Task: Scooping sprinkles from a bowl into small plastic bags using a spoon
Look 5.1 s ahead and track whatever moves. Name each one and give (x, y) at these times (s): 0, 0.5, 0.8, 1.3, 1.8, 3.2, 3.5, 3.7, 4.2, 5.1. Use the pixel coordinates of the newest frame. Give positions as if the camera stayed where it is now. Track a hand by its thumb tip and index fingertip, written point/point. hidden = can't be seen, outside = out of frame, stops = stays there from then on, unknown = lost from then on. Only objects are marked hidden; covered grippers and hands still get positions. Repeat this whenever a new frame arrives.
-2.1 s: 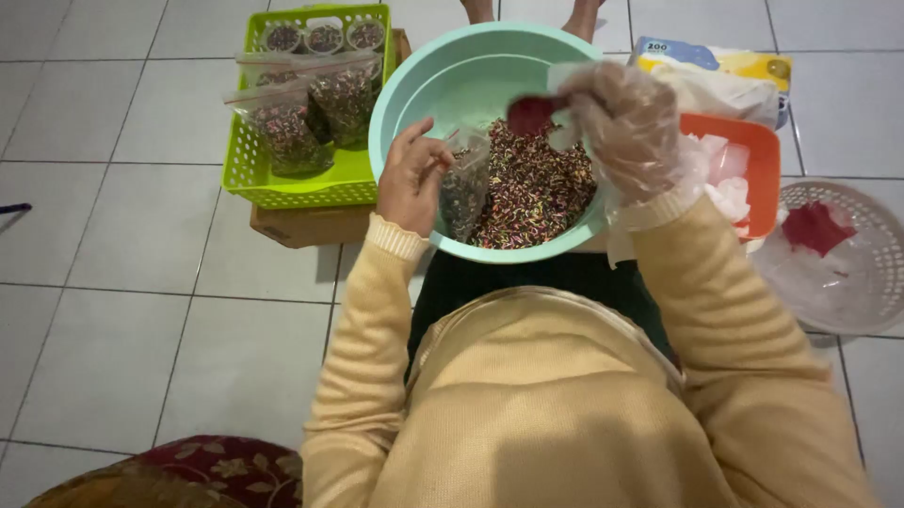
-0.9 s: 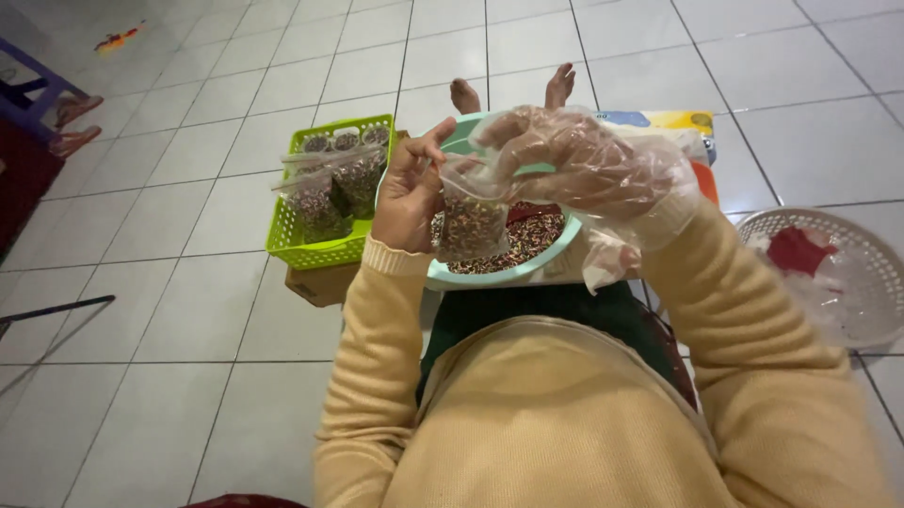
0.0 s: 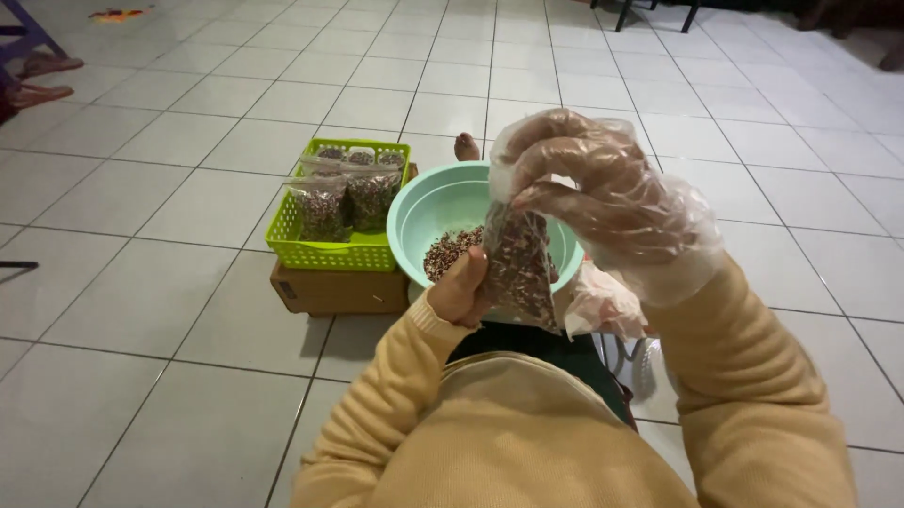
zip bag filled with sprinkles: (518, 257) (482, 276) (467, 315) (518, 288) (493, 291) (469, 198) (463, 183) (459, 203) (464, 214) (469, 206)
left hand: (476, 251)/(538, 232) (432, 242)/(527, 263) (418, 282)/(513, 330) (482, 335)/(522, 269) (515, 323)/(487, 275) (483, 217)/(461, 185) (480, 216)/(460, 190) (474, 218)/(453, 192) (478, 221)/(459, 196) (443, 182)/(446, 184)
right hand: (574, 217)/(534, 184) (507, 253)/(483, 171) (500, 279)/(492, 236) (525, 256)/(529, 259) (549, 251)/(546, 234) (498, 143)/(495, 131) (472, 144)/(473, 141) (490, 155)/(481, 123) (483, 162)/(533, 113) (477, 107)/(546, 103)

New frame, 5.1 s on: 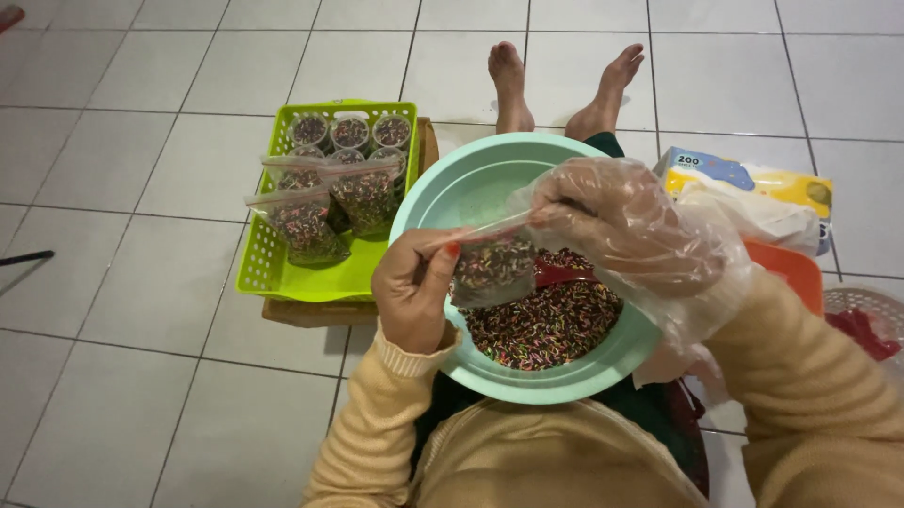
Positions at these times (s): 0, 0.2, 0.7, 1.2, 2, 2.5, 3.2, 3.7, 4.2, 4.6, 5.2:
zip bag filled with sprinkles: (493, 265) (487, 274) (496, 281) (501, 283) (512, 285) (515, 283) (520, 284) (523, 288) (523, 284) (517, 283) (523, 279)
left hand: (451, 242)/(455, 241) (443, 240)/(447, 238) (462, 245)/(460, 248) (471, 248)/(473, 250) (489, 250)/(493, 249) (498, 251)/(499, 247) (498, 255)/(499, 254) (505, 259)/(504, 253) (500, 252)/(507, 257) (486, 248)/(498, 245) (473, 240)/(483, 238)
right hand: (503, 87)/(624, 61) (518, 109)/(610, 106) (530, 224)/(543, 233) (529, 227)/(536, 239) (528, 222)/(535, 239) (526, 229)/(522, 237) (524, 231)/(520, 240) (524, 236)/(520, 242) (523, 239)/(523, 247) (522, 185)/(527, 207) (583, 222)/(581, 231)

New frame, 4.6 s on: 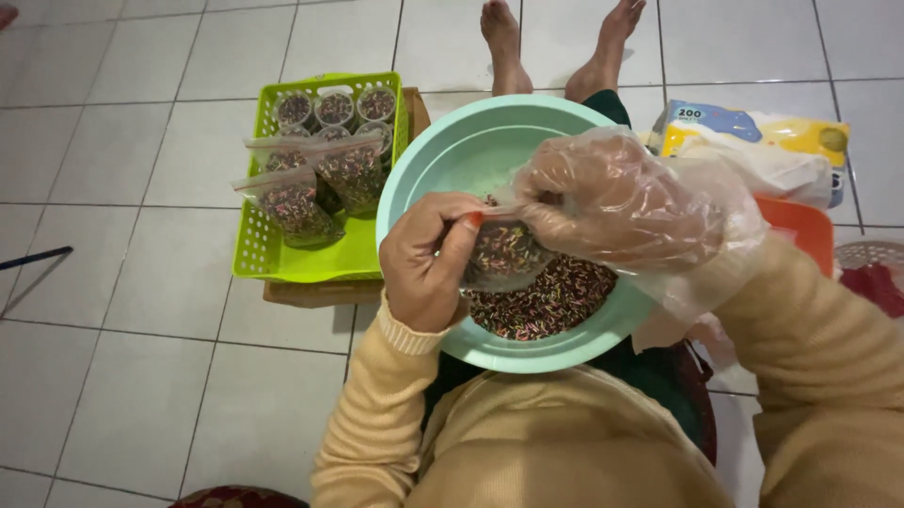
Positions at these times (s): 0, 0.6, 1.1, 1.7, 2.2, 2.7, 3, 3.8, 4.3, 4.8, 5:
zip bag filled with sprinkles: (504, 250) (511, 245) (530, 243) (532, 270) (532, 276) (528, 272) (516, 272) (513, 261) stops
left hand: (468, 214)/(482, 211) (456, 207)/(467, 204) (477, 229)/(480, 212) (494, 231)/(497, 230) (497, 233)/(498, 236) (498, 231)/(501, 239) (498, 231)/(498, 233) (492, 231)/(494, 228) (486, 233)/(491, 228) stops
right hand: (506, 145)/(513, 168) (571, 180)/(569, 189) (554, 188)/(550, 202) (541, 204)/(536, 217) (525, 216)/(523, 222) (520, 208)/(516, 225) (502, 207)/(514, 226) (503, 207)/(507, 219) (520, 212)/(519, 221) stops

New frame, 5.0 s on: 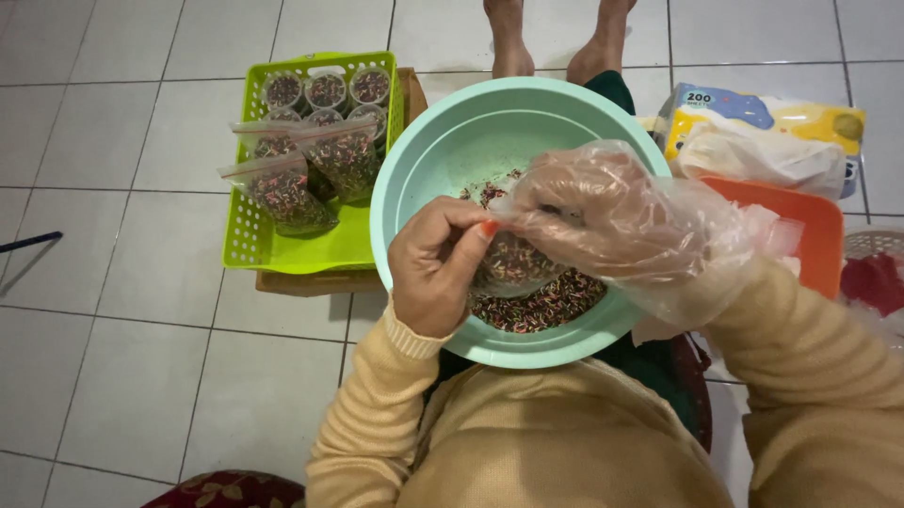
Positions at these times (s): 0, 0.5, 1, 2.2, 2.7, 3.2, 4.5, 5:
zip bag filled with sprinkles: (514, 257) (503, 246) (510, 243) (503, 239) (402, 226) (267, 186) (340, 193) (338, 191)
left hand: (485, 223)/(492, 223) (453, 213)/(459, 215) (447, 203)/(457, 208) (514, 269)/(515, 209) (427, 268)/(422, 198) (279, 228)/(262, 191) (305, 207)/(248, 156) (296, 213)/(238, 170)
right hand: (520, 212)/(521, 220) (559, 190)/(567, 207) (565, 195)/(568, 187) (554, 255)/(532, 175) (403, 183)/(410, 176) (257, 141)/(287, 154) (318, 159)/(358, 166) (359, 161)/(338, 130)

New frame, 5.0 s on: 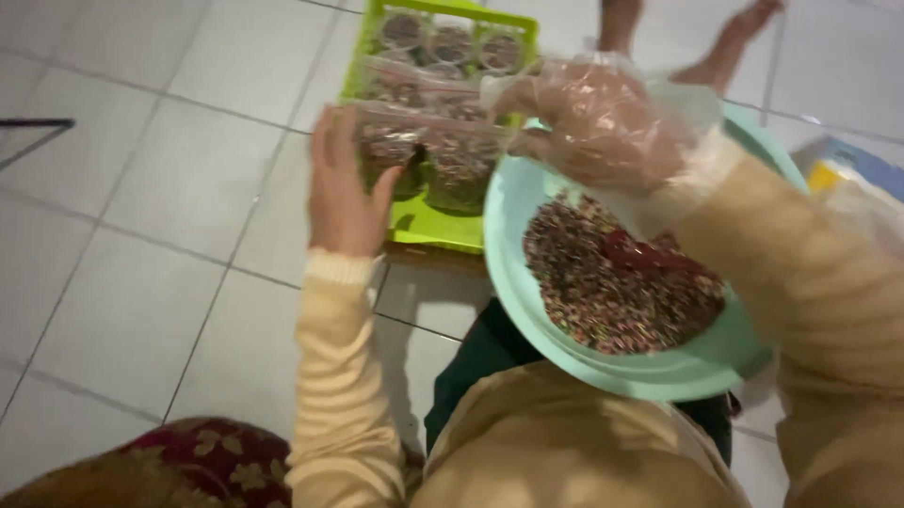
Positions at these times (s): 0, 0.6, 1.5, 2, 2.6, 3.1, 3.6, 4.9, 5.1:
empty clear zip bag: hidden hidden hidden hidden outside outside (690, 338) (736, 364) (790, 380)
left hand: (395, 169)/(352, 107) (586, 333)/(593, 299) (620, 307)/(621, 279) (626, 316)/(631, 286) (627, 313)/(633, 282) (691, 336)/(711, 279) (680, 319)/(663, 307) (731, 393)/(730, 284) (743, 405)/(738, 295)
right hand: (511, 134)/(497, 94) outside (901, 483)/(901, 435) (868, 434)/(885, 409) outside outside (773, 324)/(768, 304) (794, 375)/(804, 390) (839, 374)/(856, 392)

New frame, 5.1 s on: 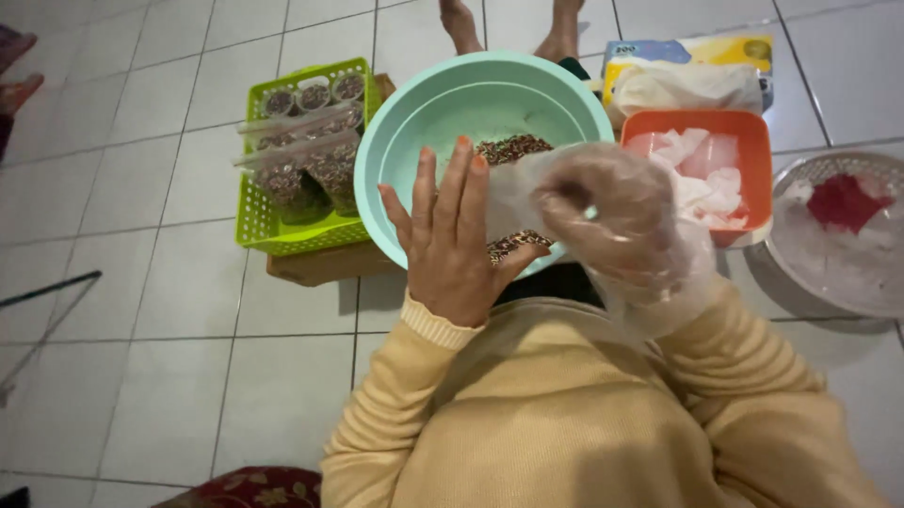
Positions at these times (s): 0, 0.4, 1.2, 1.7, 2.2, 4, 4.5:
red plastic spoon: hidden hidden hidden hidden hidden (425, 101) (416, 169)
empty clear zip bag: (514, 198) (539, 221) (471, 184) (464, 166) (476, 158) (392, 132) (396, 139)
left hand: (553, 249)/(481, 161) (574, 250)/(523, 164) (504, 202)/(458, 133) (478, 181)/(455, 119) (475, 191)/(447, 89) (417, 138)/(365, 101) (423, 148)/(371, 105)
right hand: (549, 181)/(548, 185) (546, 217)/(535, 220) (460, 41)/(490, 20) (502, 62)/(519, 51) (507, 99)/(516, 91) (506, 112)/(481, 115) (445, 161)/(466, 186)

